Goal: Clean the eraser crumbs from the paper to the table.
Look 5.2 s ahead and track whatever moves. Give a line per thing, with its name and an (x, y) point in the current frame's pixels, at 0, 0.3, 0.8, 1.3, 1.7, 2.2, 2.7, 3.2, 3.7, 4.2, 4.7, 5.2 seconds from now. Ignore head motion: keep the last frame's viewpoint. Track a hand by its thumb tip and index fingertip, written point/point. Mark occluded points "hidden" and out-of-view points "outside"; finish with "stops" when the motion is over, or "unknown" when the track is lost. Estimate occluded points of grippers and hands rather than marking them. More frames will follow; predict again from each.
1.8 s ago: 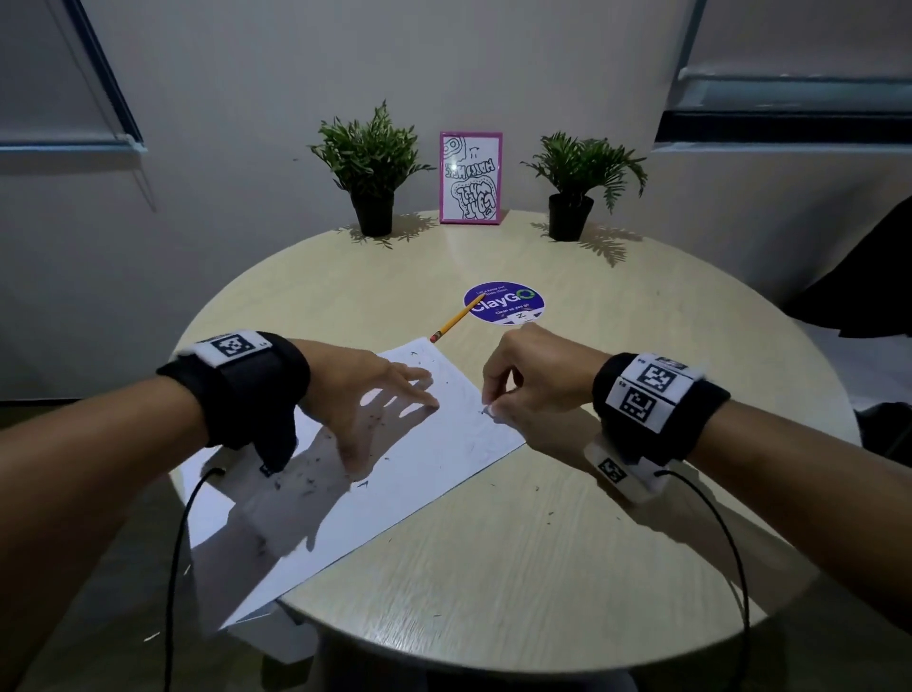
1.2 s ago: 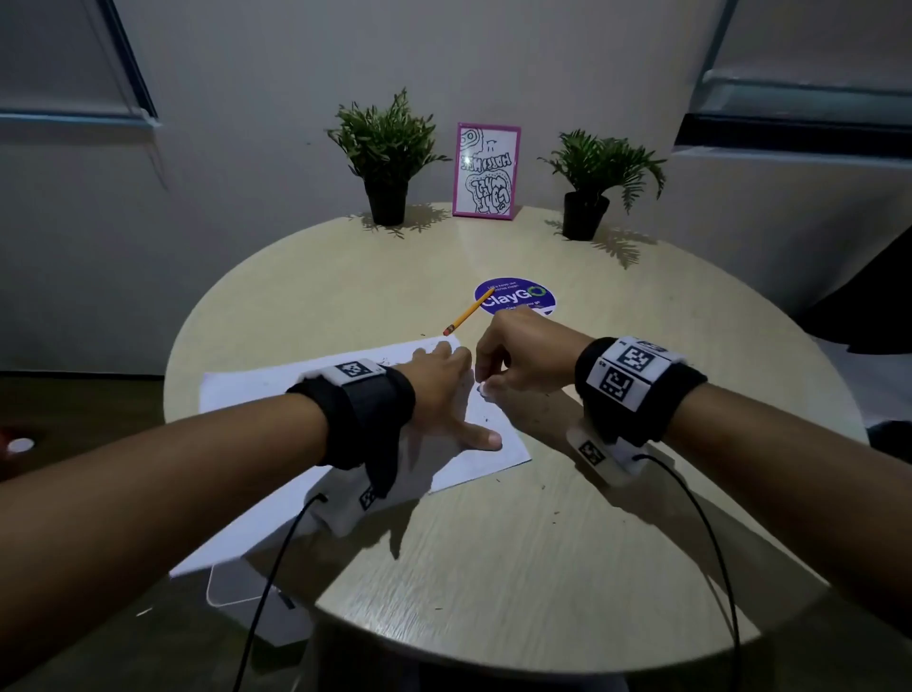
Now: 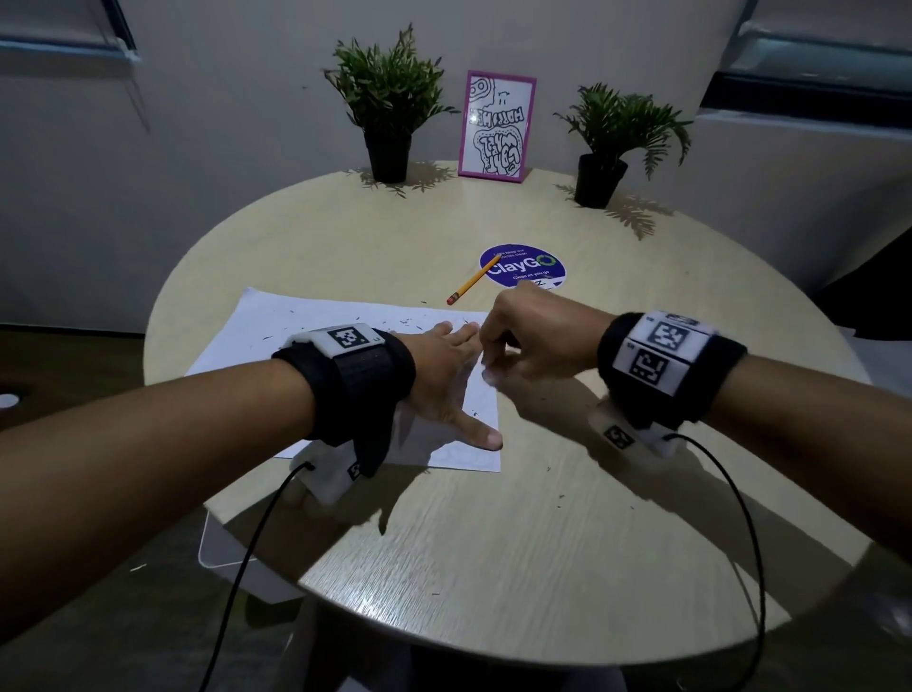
small white eraser: (489, 375) (489, 416) (483, 406) (482, 372) (482, 398) (473, 372) (477, 395) (479, 417) (479, 416) (465, 370) (469, 370) (462, 377)
left hand: (500, 442)/(490, 340) (499, 443)/(488, 338) (499, 450)/(494, 351) (498, 448)/(491, 338) (498, 451)/(490, 346) (481, 438)/(482, 359) (480, 450)/(485, 363) (479, 465)/(485, 362) (480, 462)/(484, 348) (475, 460)/(485, 342) (476, 459)/(481, 341) (477, 456)/(476, 353)
right hand: (488, 377)/(494, 370) (489, 409)/(501, 408) (485, 406)/(488, 400) (482, 373)/(483, 367) (481, 400)/(488, 393) (483, 364)/(481, 363) (477, 393)/(484, 389) (474, 414)/(486, 409) (476, 415)/(490, 408) (469, 367)/(461, 364) (472, 376)/(470, 371) (464, 373)/(460, 372)

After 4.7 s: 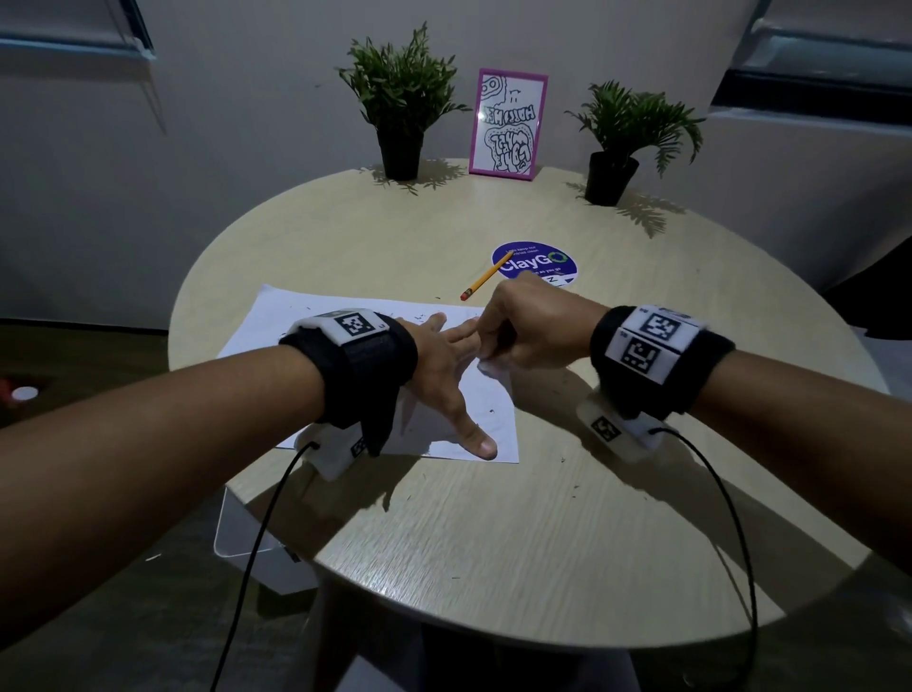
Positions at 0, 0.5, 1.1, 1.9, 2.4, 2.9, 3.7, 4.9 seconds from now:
small white eraser: (484, 364) (477, 371) (490, 413) (482, 426) (493, 362) (489, 371) (519, 435) (495, 381)
left hand: (492, 451)/(495, 336) (493, 447)/(490, 348) (499, 453)/(489, 338) (493, 453)/(486, 366) (452, 417)/(491, 342) (446, 436)/(485, 351) stops
right hand: (487, 370)/(486, 365) (479, 367)/(475, 366) (491, 412)/(491, 412) (485, 419)/(478, 422) (493, 360)/(493, 358) (494, 378)/(491, 374) (523, 435)/(531, 435) (495, 381)/(497, 377)

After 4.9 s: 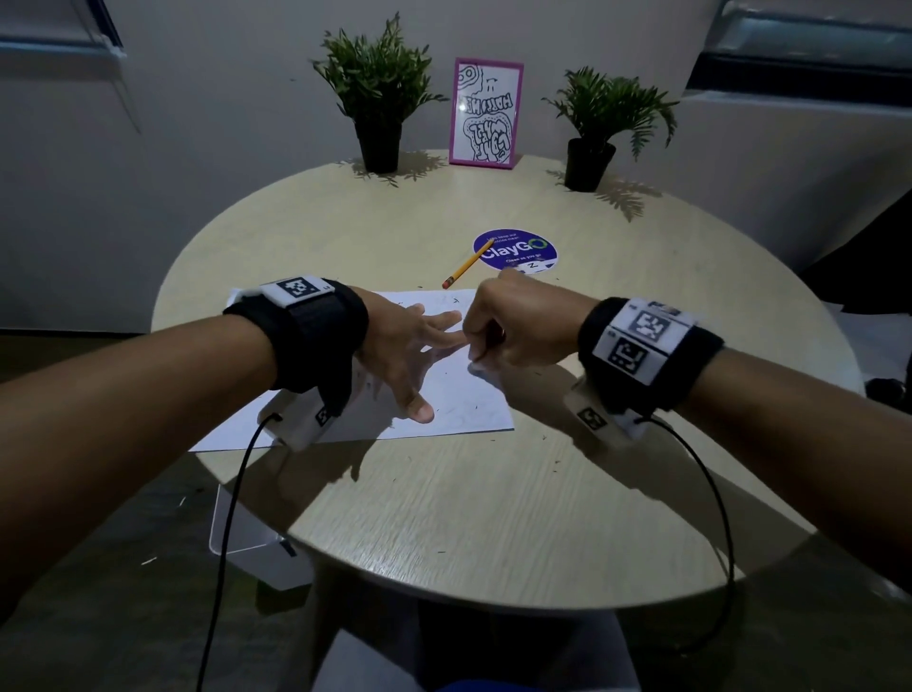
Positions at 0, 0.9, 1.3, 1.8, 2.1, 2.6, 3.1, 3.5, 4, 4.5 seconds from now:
small white eraser: (476, 364) (477, 367) (499, 412) (494, 409) (480, 390) (476, 384) (469, 386) (459, 369) stops
left hand: (432, 421)/(472, 335) (436, 426)/(471, 337) (440, 428)/(473, 336) (431, 420)/(472, 339) (435, 423)/(467, 349) (439, 421)/(467, 345) (432, 411)/(460, 360) (436, 417)/(462, 357) (433, 416)/(469, 351) (432, 411)/(464, 347)
right hand: (476, 364)/(479, 360) (480, 370)/(476, 369) (495, 411)/(497, 409) (496, 405)/(498, 408) (476, 384)/(489, 386) (463, 385)/(470, 379) (455, 386)/(465, 375) (454, 366)/(451, 366) stops

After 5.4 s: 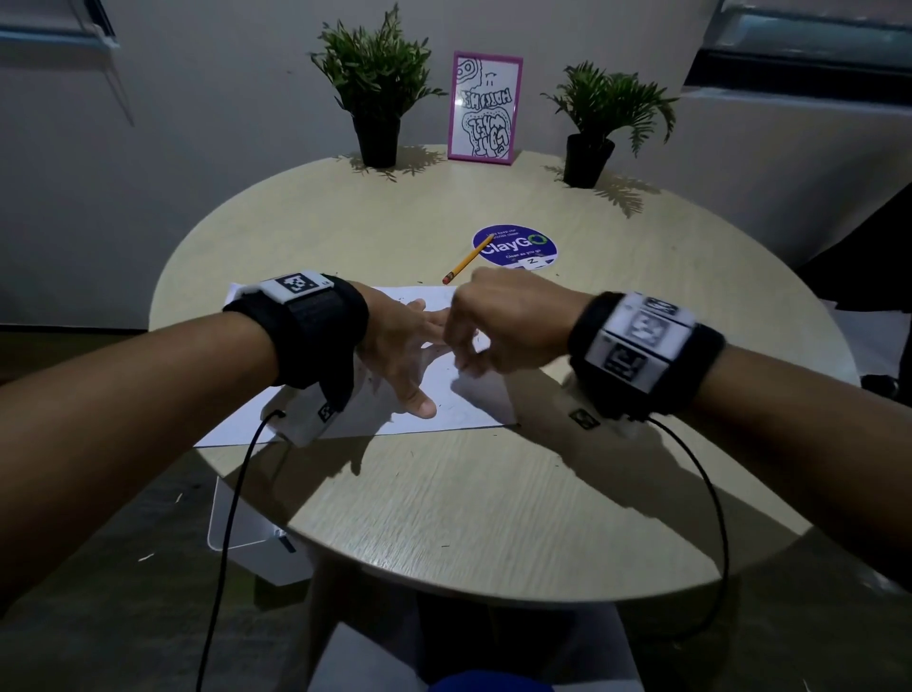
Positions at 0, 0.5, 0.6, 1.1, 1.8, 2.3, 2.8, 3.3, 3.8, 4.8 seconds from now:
small white eraser: (467, 371) (460, 365) (457, 375) (462, 381) (497, 422) (497, 425) (493, 423) (482, 383) (494, 384) (458, 391)
left hand: (437, 412)/(466, 352) (437, 408)/(454, 361) (435, 403)/(425, 378) (441, 404)/(439, 367) (440, 420)/(473, 332) (441, 423)/(474, 335) (440, 421)/(473, 334) (435, 416)/(472, 332) (438, 418)/(474, 332) (432, 428)/(466, 365)
right hand: (467, 369)/(457, 368) (458, 363)/(449, 361) (452, 377)/(453, 367) (452, 384)/(455, 370) (501, 420)/(506, 420) (506, 419)/(500, 421) (496, 425)/(497, 423) (489, 382)/(482, 381) (498, 385)/(494, 381) (462, 387)/(458, 381)

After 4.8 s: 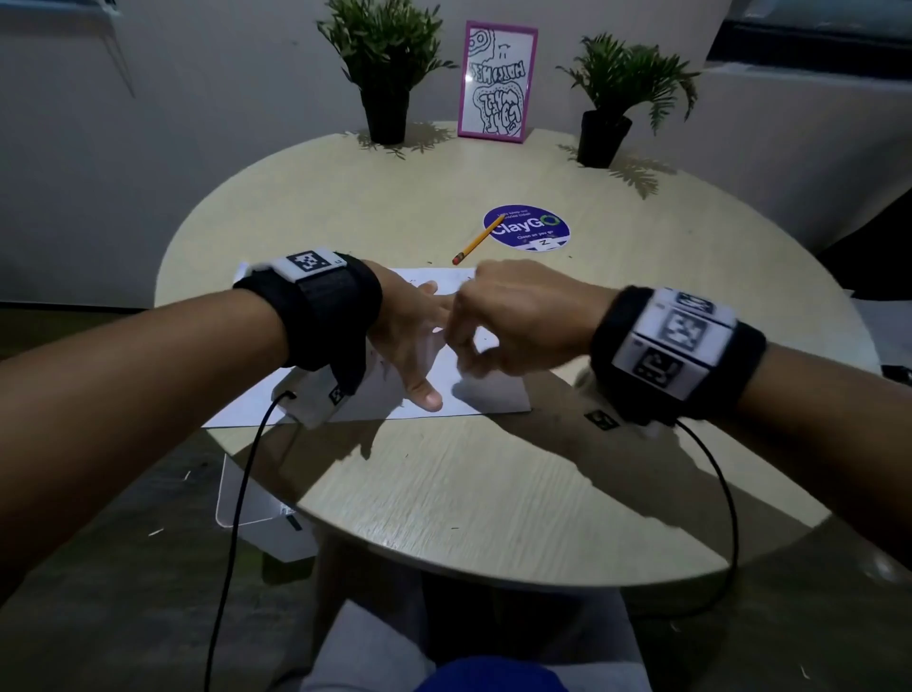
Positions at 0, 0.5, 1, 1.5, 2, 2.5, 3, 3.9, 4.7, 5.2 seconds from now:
white sheet of paper: (368, 340) (365, 339) (364, 339) (365, 340) (366, 340) (367, 341) (366, 340) (335, 389) stops
small white eraser: (469, 372) (458, 370) (442, 357) (442, 368) (437, 364) (441, 373) (446, 385) (499, 363) (503, 359) (455, 397)
left hand: (442, 410)/(476, 347) (435, 409)/(466, 349) (433, 406)/(458, 354) (433, 407)/(455, 367) (432, 405)/(455, 356) (433, 406)/(453, 367) (441, 421)/(463, 391) (456, 414)/(504, 339) (455, 423)/(502, 338) (451, 424)/(470, 386)
right hand: (473, 368)/(469, 363) (457, 370)/(455, 367) (453, 352)/(443, 353) (448, 363)/(443, 367) (447, 362)/(438, 363) (449, 365)/(437, 369) (453, 380)/(445, 388) (497, 363)/(512, 360) (503, 359)/(517, 356) (469, 390)/(476, 390)

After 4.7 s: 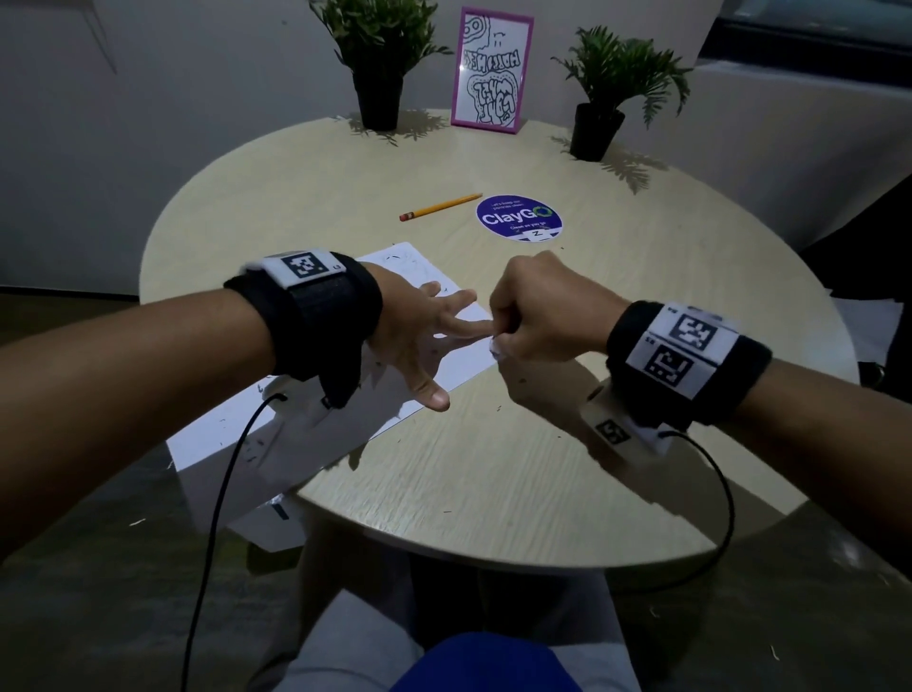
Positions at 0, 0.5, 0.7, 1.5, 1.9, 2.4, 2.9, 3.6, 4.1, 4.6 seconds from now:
white sheet of paper: (325, 378) (326, 378) (327, 379) (326, 380) (330, 379) (325, 372) (375, 336) (372, 338) (373, 340) (351, 349)
small white eraser: (496, 347) (448, 383) (511, 340) (500, 343) (529, 277) (502, 333) (491, 325) (433, 378) (488, 313) (502, 330)
left hand: (447, 409)/(495, 327) (443, 410)/(462, 373) (444, 411)/(493, 320) (444, 410)/(476, 307) (440, 408)/(477, 286) (399, 333)/(386, 287) (428, 404)/(463, 302) (426, 405)/(457, 325) (428, 409)/(461, 299) (449, 390)/(461, 325)
right hand: (495, 346)/(509, 344) (462, 377)/(469, 375) (512, 339)/(526, 337) (505, 344)/(515, 338) (530, 280)/(542, 278) (505, 329)/(508, 328) (490, 323)/(492, 322) (443, 365)/(443, 367) (491, 308)/(492, 310) (505, 328)/(507, 326)

